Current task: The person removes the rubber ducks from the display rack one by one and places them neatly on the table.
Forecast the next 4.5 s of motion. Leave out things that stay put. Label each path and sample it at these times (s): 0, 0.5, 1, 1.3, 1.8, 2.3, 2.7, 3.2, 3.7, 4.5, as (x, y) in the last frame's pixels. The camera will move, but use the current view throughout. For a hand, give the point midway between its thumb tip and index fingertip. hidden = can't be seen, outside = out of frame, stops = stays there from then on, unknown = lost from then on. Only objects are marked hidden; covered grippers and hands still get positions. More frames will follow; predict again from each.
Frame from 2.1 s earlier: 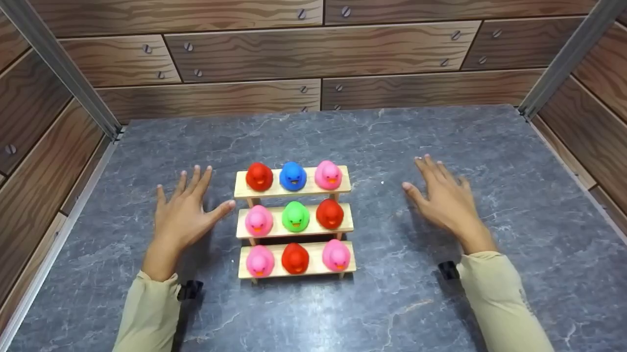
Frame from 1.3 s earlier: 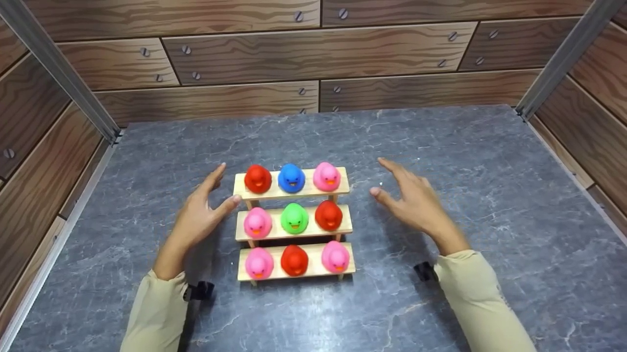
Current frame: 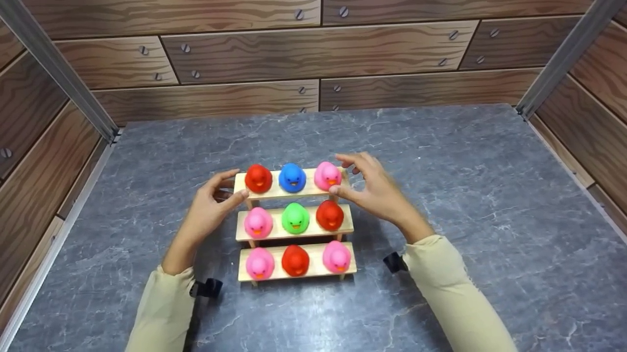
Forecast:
pink rubber duck: (327, 176) (327, 176) (327, 176) (328, 175) (337, 170) (354, 169) (369, 170) (376, 179) (371, 187) (369, 198)
right hand: (341, 179) (338, 180) (336, 182) (337, 181) (346, 178) (362, 176) (377, 177) (384, 185) (383, 192) (380, 203)

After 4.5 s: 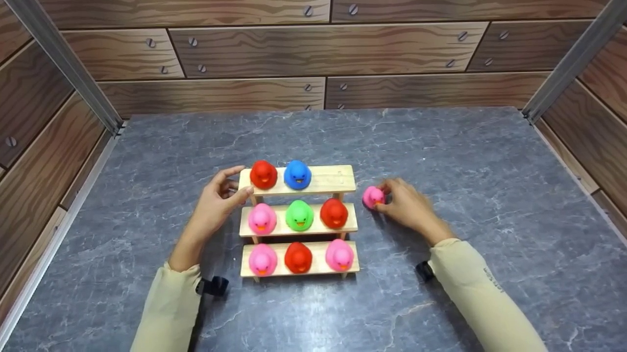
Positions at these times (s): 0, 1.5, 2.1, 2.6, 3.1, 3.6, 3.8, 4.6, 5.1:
right hand: (384, 203) (388, 194) (391, 180) (370, 170) (343, 164) (321, 169) (314, 174) (303, 180) (308, 178)

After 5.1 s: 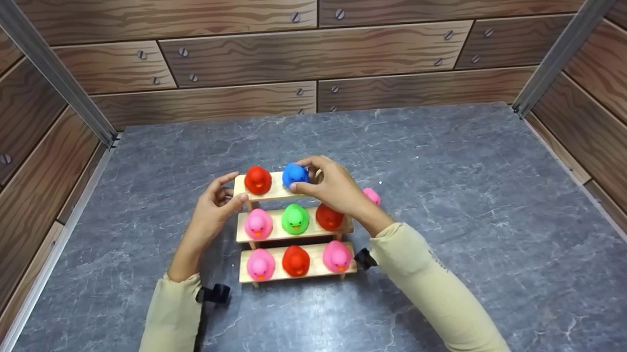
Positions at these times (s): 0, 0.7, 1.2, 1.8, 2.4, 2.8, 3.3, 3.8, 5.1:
blue rubber duck: (295, 176) (316, 168) (354, 159) (390, 163) (398, 172) (398, 181) (399, 189) (394, 194) (393, 198)
right hand: (302, 182) (325, 175) (362, 166) (396, 169) (405, 178) (405, 187) (405, 195) (402, 199) (400, 205)

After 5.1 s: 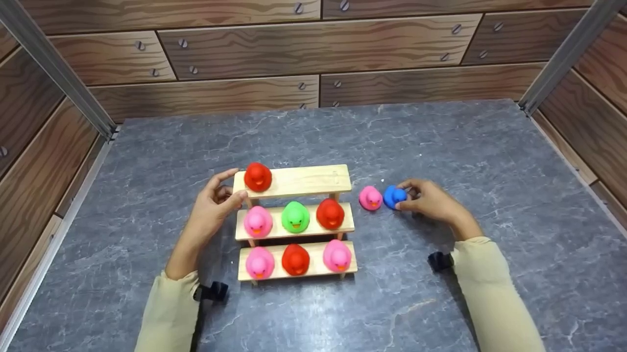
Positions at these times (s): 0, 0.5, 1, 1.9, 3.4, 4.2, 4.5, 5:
right hand: (402, 203) (404, 203) (413, 195) (413, 187) (364, 167) (310, 175) (292, 179) (277, 178)

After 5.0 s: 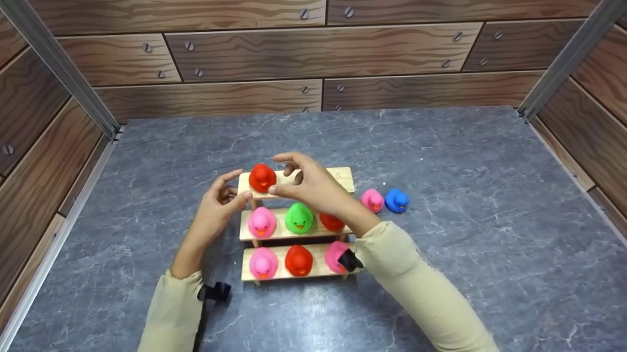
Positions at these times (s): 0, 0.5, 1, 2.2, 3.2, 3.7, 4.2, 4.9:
red rubber duck: (262, 178) (262, 178) (263, 178) (276, 172) (337, 167) (380, 168) (410, 178) (422, 187)
right hand: (281, 179) (277, 181) (276, 183) (285, 178) (346, 174) (389, 176) (419, 184) (431, 193)

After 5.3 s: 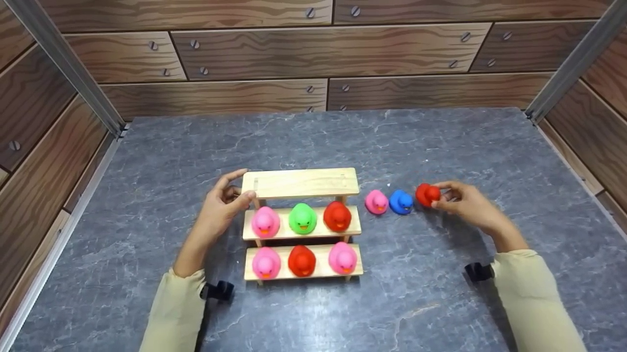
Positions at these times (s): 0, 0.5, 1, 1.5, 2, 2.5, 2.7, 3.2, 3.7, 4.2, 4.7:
right hand: (437, 202) (438, 209) (436, 210) (438, 204) (428, 206) (408, 209) (399, 211) (379, 219) (360, 224) (346, 223) (341, 222)

